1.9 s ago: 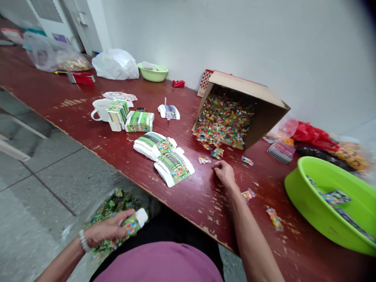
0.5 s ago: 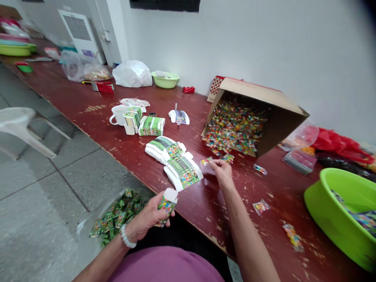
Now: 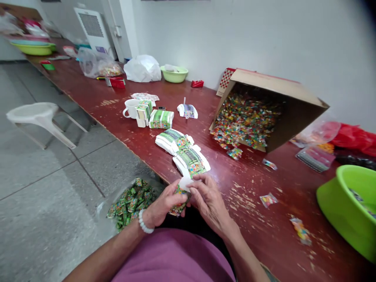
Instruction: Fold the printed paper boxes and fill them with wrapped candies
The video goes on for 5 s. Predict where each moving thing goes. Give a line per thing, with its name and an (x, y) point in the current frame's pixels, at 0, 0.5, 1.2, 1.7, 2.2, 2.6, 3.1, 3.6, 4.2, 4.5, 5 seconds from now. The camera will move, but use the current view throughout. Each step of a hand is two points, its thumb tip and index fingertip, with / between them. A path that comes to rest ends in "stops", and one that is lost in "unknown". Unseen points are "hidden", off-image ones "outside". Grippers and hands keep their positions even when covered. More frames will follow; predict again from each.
green printed paper box: (180, 197) (177, 201) (177, 205) (173, 201) hidden hidden hidden hidden hidden hidden hidden
green printed paper box: (193, 161) (193, 161) (193, 161) (193, 161) (193, 161) (193, 162) (183, 201) (184, 208) (186, 198) (187, 195) (186, 205)
left hand: (187, 195)/(193, 189) (182, 184)/(189, 185) (178, 180)/(193, 184) (178, 181)/(185, 180) (150, 178)/(151, 174) (160, 177)/(161, 170) (180, 192)/(202, 203) (180, 214)/(206, 215) (199, 194)/(199, 200) (192, 191)/(185, 177) (189, 196)/(191, 187)
right hand: (193, 190)/(188, 186) (186, 192)/(188, 189) (182, 192)/(184, 195) (169, 218)/(176, 184) (192, 175)/(201, 161) (203, 167)/(209, 166) (197, 179)/(195, 181) (196, 181)/(192, 183) (194, 186)/(190, 179) (194, 181)/(199, 169) (195, 188)/(192, 189)

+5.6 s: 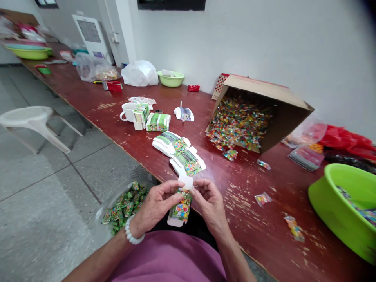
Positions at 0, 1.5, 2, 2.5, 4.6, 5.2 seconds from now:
green printed paper box: (181, 204) (182, 209) (182, 211) (181, 210) (152, 219) (172, 184)
blue-green wrapped candy packet: (230, 154) (230, 154) (230, 154) (230, 154) (214, 173) (189, 184)
left hand: (184, 196)/(186, 187) (185, 185)/(195, 197) (185, 191)/(192, 218) (186, 191)/(194, 186) (152, 226)/(153, 220) (187, 188)/(180, 178)
right hand: (191, 190)/(194, 185) (189, 194)/(185, 195) (189, 194)/(189, 198) (188, 199)/(186, 199) (219, 173)/(223, 171) (196, 183)/(198, 180)

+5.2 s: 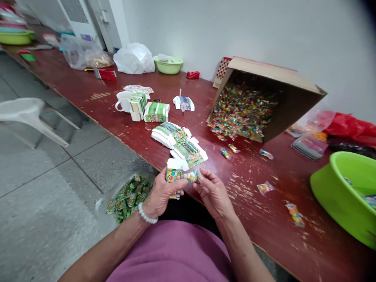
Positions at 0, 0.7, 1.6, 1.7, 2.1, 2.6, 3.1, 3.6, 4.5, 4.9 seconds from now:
green printed paper box: (174, 176) (173, 177) (181, 179) (180, 179) (177, 179) (188, 168) (182, 167) (179, 167) (183, 174) (185, 175)
blue-green wrapped candy packet: (192, 175) (190, 178) (228, 185) (245, 189) (259, 193) stops
blue-yellow wrapped candy packet: (226, 154) (226, 154) (226, 154) (226, 154) (225, 151) (200, 167) (198, 167) (197, 174) (201, 184) (201, 186)
left hand: (190, 179)/(182, 170) (188, 177)/(181, 171) (194, 183)/(187, 178) (192, 183)/(186, 180) (189, 182)/(184, 179) (200, 169)/(194, 166) (195, 168)/(188, 164) (195, 172)/(186, 164) (201, 180)/(191, 174) (202, 181)/(193, 176)
right hand: (199, 175)/(201, 172) (197, 179)/(195, 176) (229, 182)/(228, 184) (244, 184)/(245, 183) (224, 151)/(224, 151) (208, 173)/(207, 177) (198, 170)/(202, 171) (197, 181)/(202, 168) (206, 183)/(203, 185) (206, 186)/(202, 188)

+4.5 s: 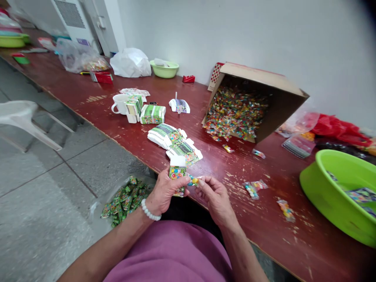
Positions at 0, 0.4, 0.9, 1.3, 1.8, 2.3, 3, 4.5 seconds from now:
green printed paper box: (177, 172) (179, 173) (177, 174) (188, 192) (184, 192) (182, 196) (181, 196) hidden
blue-yellow wrapped candy packet: (194, 181) (194, 183) (201, 182) (196, 191) hidden hidden hidden hidden
left hand: (194, 178)/(185, 173) (195, 179)/(187, 175) (192, 178)/(186, 174) (204, 203)/(201, 196) (186, 171)/(195, 184) (185, 174)/(194, 177) (184, 171)/(198, 179) (153, 170)/(154, 161)
right hand: (199, 180)/(197, 183) (199, 183)/(196, 185) (205, 182)/(202, 182) (198, 188)/(195, 186) (196, 184)/(197, 181) (193, 183)/(191, 180) (190, 182)/(190, 186) (198, 154)/(200, 156)

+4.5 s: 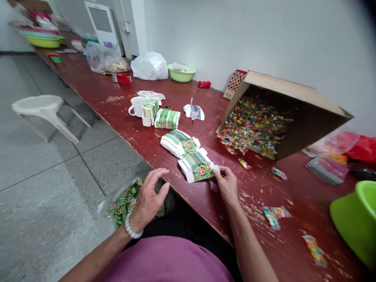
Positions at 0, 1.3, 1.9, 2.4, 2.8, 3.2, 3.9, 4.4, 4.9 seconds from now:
green printed paper box: (198, 167) (218, 241) (216, 238) (217, 237) (218, 249) (209, 253) (212, 211) (209, 218) (212, 224)
left hand: (166, 182)/(167, 172) (213, 235)/(225, 244) (206, 223)/(215, 242) (208, 226)/(210, 247) (218, 246)/(219, 245) (212, 229)/(212, 241) (210, 209)/(204, 193) (205, 206)/(205, 193) (207, 205)/(201, 188)
right hand: (213, 168)/(215, 169) (218, 203)/(223, 190) (217, 216)/(216, 201) (217, 218)/(217, 212) (222, 225)/(228, 236) (214, 225)/(216, 221) (217, 201)/(210, 205) (215, 199)/(210, 198) (213, 201)/(210, 202)

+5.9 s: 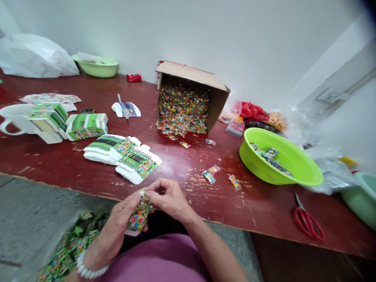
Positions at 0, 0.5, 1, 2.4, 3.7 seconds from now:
green printed paper box: (139, 214) (139, 216) (134, 224) (118, 219) (124, 226)
yellow-red wrapped candy packet: (185, 145) (185, 145) (185, 145) (142, 201) hidden
left hand: (144, 195)/(152, 193) (143, 195)/(154, 196) (141, 196)/(148, 190) (114, 220)/(117, 206) (126, 210)/(141, 199)
right hand: (144, 196)/(146, 196) (144, 196)/(147, 198) (142, 202)/(141, 201) (145, 193)/(151, 184) (136, 207)/(135, 209)

